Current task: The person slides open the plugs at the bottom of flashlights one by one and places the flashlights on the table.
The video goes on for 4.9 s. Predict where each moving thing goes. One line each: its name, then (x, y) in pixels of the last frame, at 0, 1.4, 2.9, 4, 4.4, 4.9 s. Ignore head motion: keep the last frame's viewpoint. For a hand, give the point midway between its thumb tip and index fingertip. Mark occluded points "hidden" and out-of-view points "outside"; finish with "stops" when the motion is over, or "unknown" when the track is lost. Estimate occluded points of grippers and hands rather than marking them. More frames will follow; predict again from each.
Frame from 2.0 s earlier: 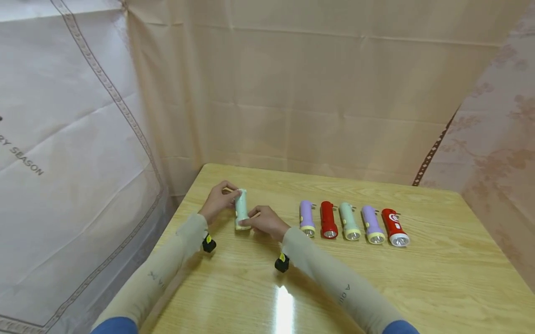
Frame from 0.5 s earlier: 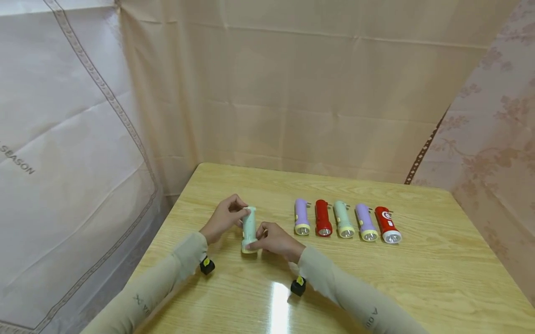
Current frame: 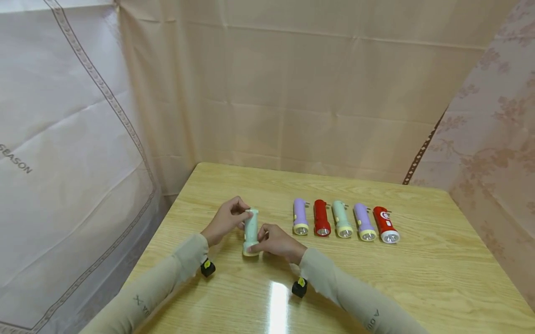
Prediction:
mint green flashlight: (251, 232) (254, 236) (254, 242) stops
left hand: (252, 212) (258, 220) (255, 226) stops

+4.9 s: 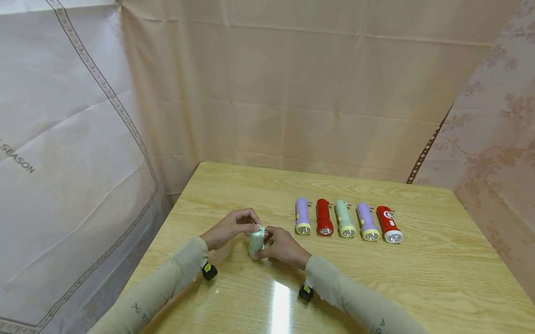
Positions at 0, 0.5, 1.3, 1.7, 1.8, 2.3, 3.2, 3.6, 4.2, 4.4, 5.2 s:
mint green flashlight: (257, 242) (256, 242) (256, 242) (256, 241) (255, 241) (255, 241) (254, 236) (255, 234) (254, 235) (254, 235) (259, 223)
left hand: (260, 227) (260, 227) (262, 227) (260, 230) (259, 232) (258, 230) (257, 215) (256, 214) (256, 215) (256, 215) (260, 203)
right hand: (256, 248) (256, 247) (256, 247) (256, 247) (256, 247) (255, 247) (257, 246) (257, 247) (256, 248) (256, 248) (263, 236)

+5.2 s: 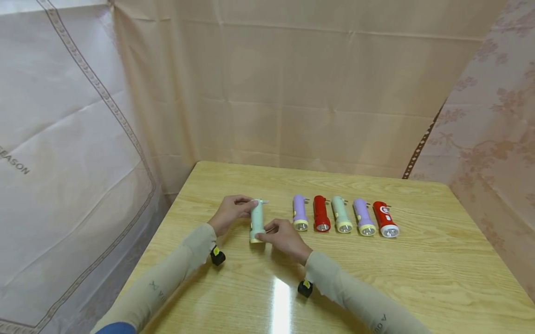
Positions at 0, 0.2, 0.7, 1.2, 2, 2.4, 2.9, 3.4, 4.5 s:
mint green flashlight: (257, 221) (259, 219) (264, 217) (267, 213) (271, 212) stops
left hand: (257, 201) (260, 200) (265, 198) (268, 196) (272, 194) (274, 193) stops
right hand: (261, 234) (263, 232) (270, 228) (271, 223) (274, 221) (276, 219) stops

